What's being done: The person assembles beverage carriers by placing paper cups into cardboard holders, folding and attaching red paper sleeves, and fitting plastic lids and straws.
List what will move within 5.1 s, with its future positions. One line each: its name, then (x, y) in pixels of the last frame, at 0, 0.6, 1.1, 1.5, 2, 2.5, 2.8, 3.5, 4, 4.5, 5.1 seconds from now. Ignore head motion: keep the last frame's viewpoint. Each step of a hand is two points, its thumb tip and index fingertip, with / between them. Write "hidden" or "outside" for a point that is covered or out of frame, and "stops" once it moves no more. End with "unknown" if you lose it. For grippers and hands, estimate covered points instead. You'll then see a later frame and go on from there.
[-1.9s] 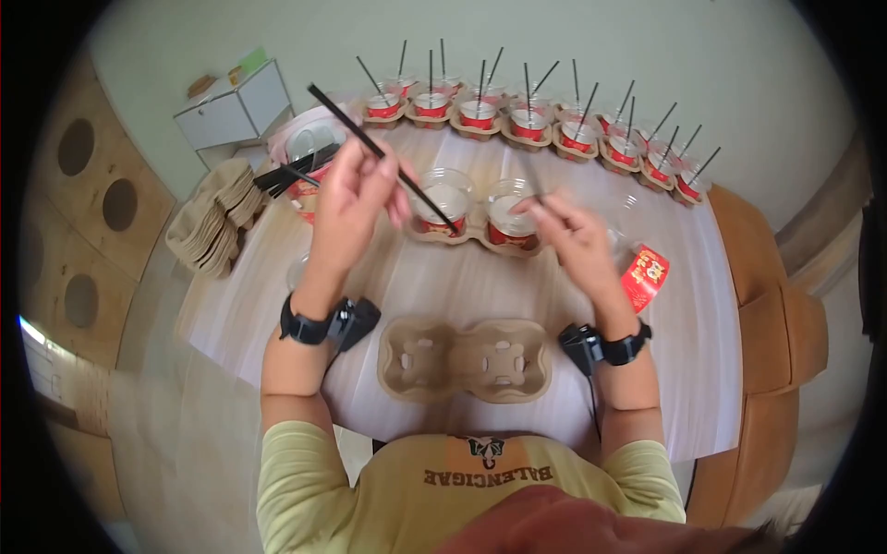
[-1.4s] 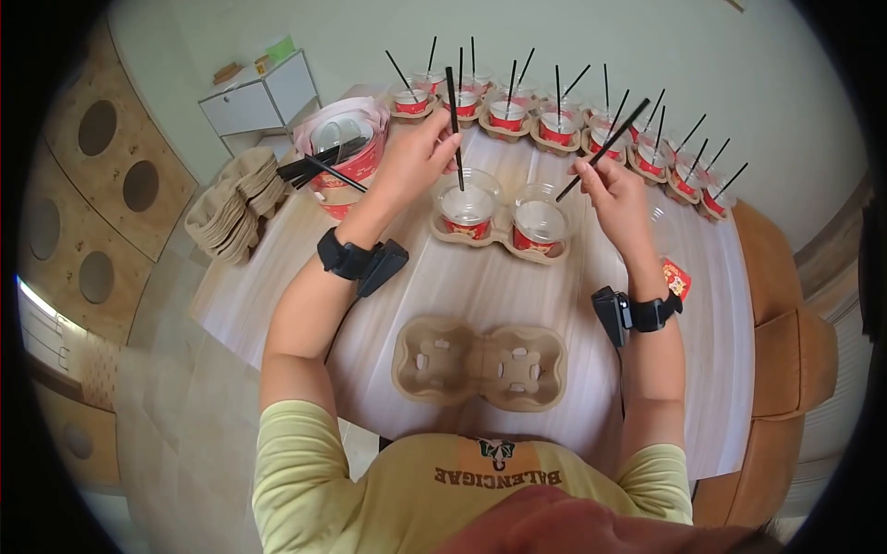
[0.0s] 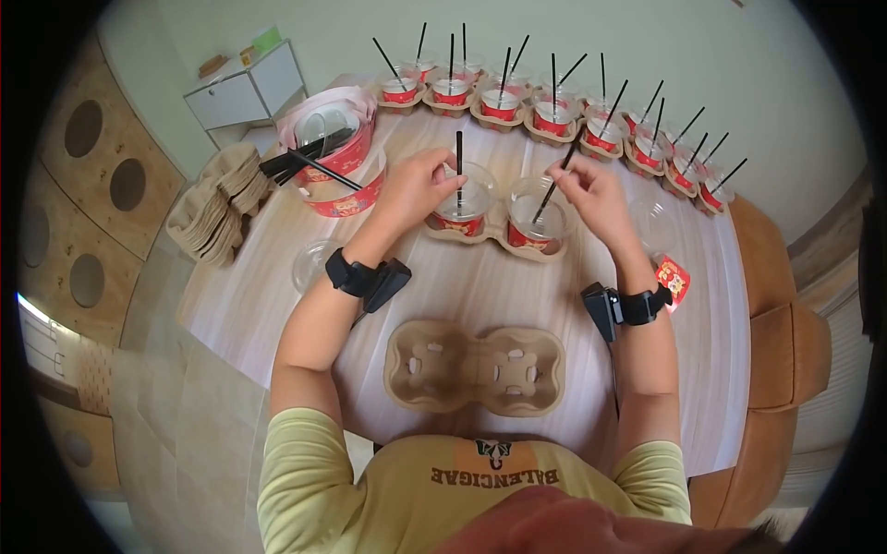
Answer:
black straw: (459, 172) (459, 174) (459, 174) (451, 172) (709, 98) (736, 191) (718, 198) stops
black straw: (553, 184) (543, 188) (543, 188) (546, 173) (759, 143) (762, 218) (747, 216) stops
cardboard carrier with two lidded cups: (496, 222) (496, 222) (491, 220) (483, 215) (685, 159) (717, 229) (706, 234) (707, 226) stops
cardboard two-cup carrier: (474, 368) (474, 368) (474, 368) (474, 368) (474, 368) (474, 368) (474, 368) (474, 368) (474, 368) (474, 369) (486, 296)
left hand: (460, 180)/(448, 172) (413, 179)/(413, 160) (380, 267)/(386, 258) (365, 254)/(372, 251) (369, 256)/(374, 255) (379, 264)/(384, 261) (376, 264)/(381, 260) (407, 327)/(420, 287) (402, 322)/(415, 289) (410, 342)/(426, 314) (428, 279)/(436, 265)
right hand: (554, 175)/(555, 178) (573, 209)/(581, 182) (559, 241)/(553, 237) (548, 230)/(542, 229) (734, 201)/(724, 195) (745, 255)/(739, 250) (735, 253)/(730, 251) (745, 259)/(741, 256) (725, 244)/(727, 240) (743, 257)/(745, 252) (633, 295)/(633, 276)

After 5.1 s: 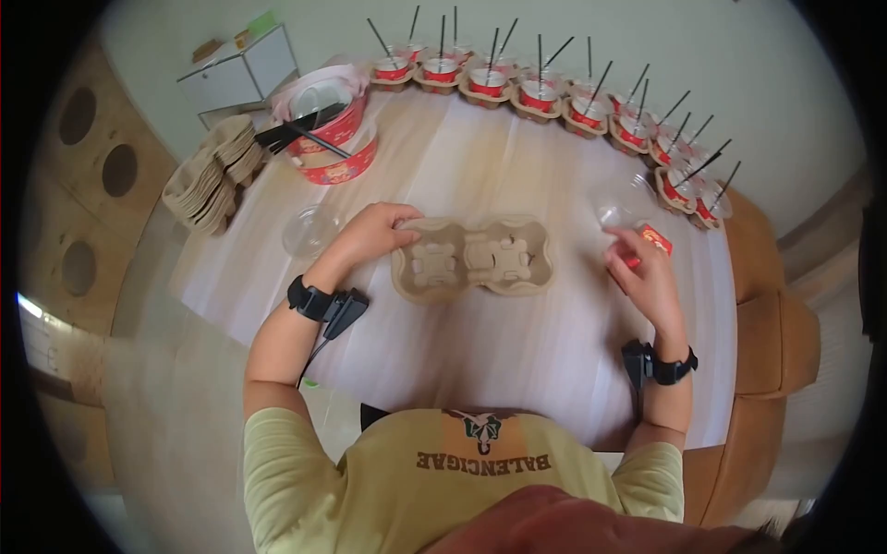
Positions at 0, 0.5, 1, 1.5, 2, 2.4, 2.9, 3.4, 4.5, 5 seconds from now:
cardboard two-cup carrier: (471, 258) (479, 234) (480, 228) (478, 194) (495, 183) stops
clear plastic cup: (621, 199) (617, 200) (558, 194) (595, 179) stops
red and white paper sleeve: (647, 247) (647, 247) (647, 247) (647, 247) (647, 247) (641, 260) (676, 229) (673, 253) (653, 238) (653, 238)
red and white paper sleeve: (342, 166) (342, 166) (342, 166) (342, 166) (342, 166) (342, 166) (342, 166) (350, 159) (438, 234) (489, 298)
left hand: (415, 239)/(422, 226) (412, 205)/(416, 196) (409, 207)/(414, 195) (411, 203)/(408, 177) (434, 204)/(434, 173) (416, 205)/(421, 187) (434, 225)/(442, 221) (345, 179)/(343, 165) (406, 260)/(418, 246) (293, 160)/(290, 134)
right hand: (614, 254)/(613, 236) (624, 210)/(626, 206) (569, 217)/(572, 212) (594, 191)/(596, 188) (624, 207)/(624, 180) (664, 253)/(683, 253) (685, 244)/(676, 233) (680, 248)/(678, 242) (510, 251)/(488, 200) (539, 239)/(514, 240)

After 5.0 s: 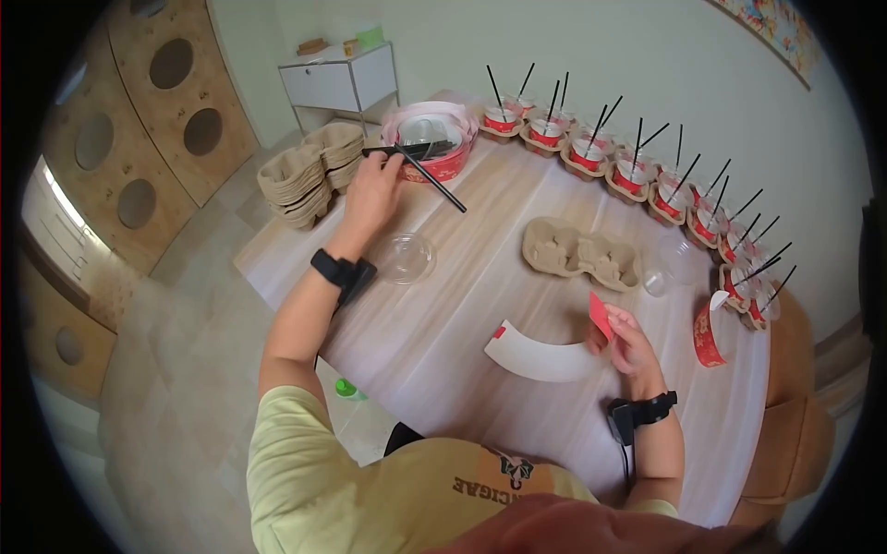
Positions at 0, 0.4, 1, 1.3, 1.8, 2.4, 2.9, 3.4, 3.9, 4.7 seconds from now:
bunch of black straws: (409, 151) (416, 151) (412, 153) (411, 154) (373, 123) (413, 211) (415, 213) (409, 212) stops
left hand: (403, 186)/(406, 160) (401, 169)/(415, 146) (409, 160)/(412, 146) (412, 156)/(412, 147) (361, 131)/(376, 114) (403, 229)/(423, 194) (400, 216)/(398, 199) (361, 221)/(363, 208) (484, 162)/(484, 159) (423, 182)/(419, 170)
right hand: (614, 316)/(592, 313) (605, 311)/(584, 312) (600, 311)/(581, 312) (599, 310)/(581, 312) (600, 306)/(580, 311) stops

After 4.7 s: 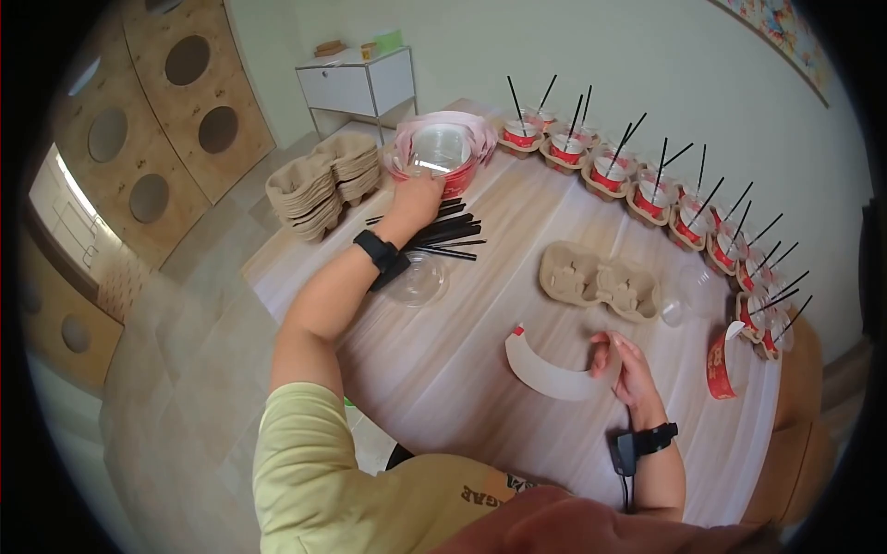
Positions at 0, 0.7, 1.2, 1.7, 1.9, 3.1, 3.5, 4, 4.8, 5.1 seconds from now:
red and white paper sleeve: (441, 183) (437, 183) (436, 180) (448, 194) (478, 216) (589, 328) (703, 320) (642, 344) (632, 343) (620, 342)
left hand: (438, 198)/(434, 185) (451, 225)/(444, 191) (442, 199)/(440, 202) (470, 245)/(470, 241) (488, 275)/(492, 268) (558, 273)/(552, 226) (555, 309)/(563, 272) (557, 329)/(574, 286) (562, 294)/(580, 254) (563, 291)/(576, 249)

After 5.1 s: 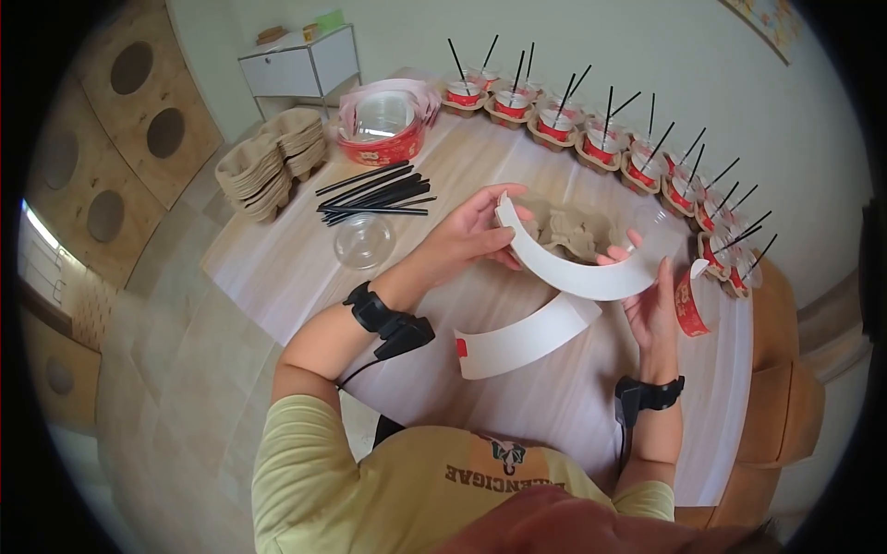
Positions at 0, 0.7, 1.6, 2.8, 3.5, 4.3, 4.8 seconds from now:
red and white paper sleeve: (579, 278) (569, 255) (586, 257) (573, 256) (530, 270) (528, 272) (525, 284)
red and white paper sleeve: hidden hidden (646, 254) (502, 278) stops
left hand: (512, 230)/(523, 190) (502, 209)/(502, 178) (516, 243)/(515, 180) (508, 273)/(539, 197) (509, 251)/(513, 255) (506, 263)/(512, 258) (508, 273)/(509, 267)
right hand: (667, 255)/(631, 232) (661, 253)/(622, 242) (702, 258)/(664, 232) (714, 256)/(648, 175) (552, 313)/(544, 244) (555, 273)/(542, 257) (548, 274)/(552, 287)

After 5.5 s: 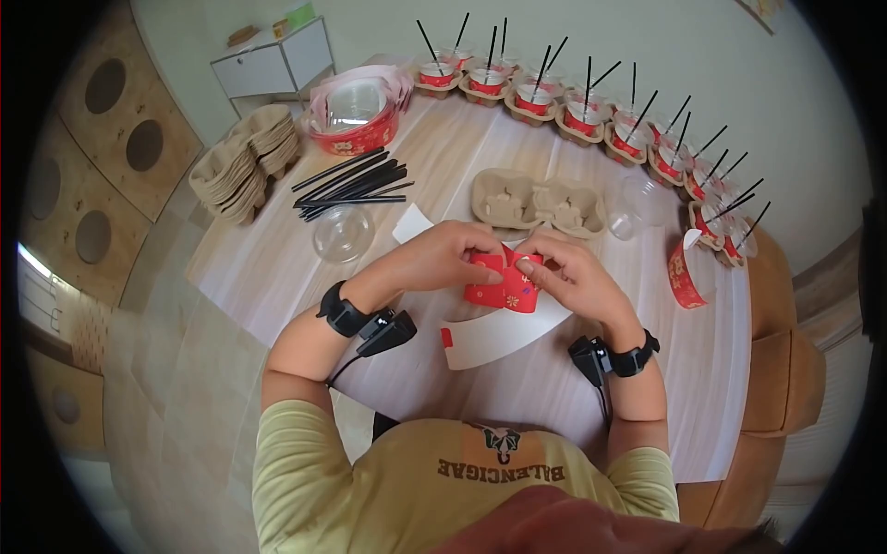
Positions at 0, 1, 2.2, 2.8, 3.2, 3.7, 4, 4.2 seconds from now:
red and white paper sleeve: (509, 332) (509, 332) (509, 332) (509, 332) (520, 326) (529, 324) (556, 288) (598, 311)
red and white paper sleeve: (503, 280) (532, 230) (506, 196) (518, 207) (511, 197) stops
left hand: (494, 282)/(497, 269) (514, 202)/(534, 184) (500, 182)/(508, 170) (532, 239)/(541, 180) (491, 199)/(508, 157) (455, 369)/(485, 363) (496, 315)/(509, 312) (517, 302)/(528, 299)
right hand: (524, 270)/(521, 262) (585, 204)/(555, 192) (632, 191)/(610, 165) (642, 191)/(625, 166) (584, 291)/(573, 271) (573, 294)/(571, 306) (615, 258)/(576, 249) (615, 216)/(565, 218)

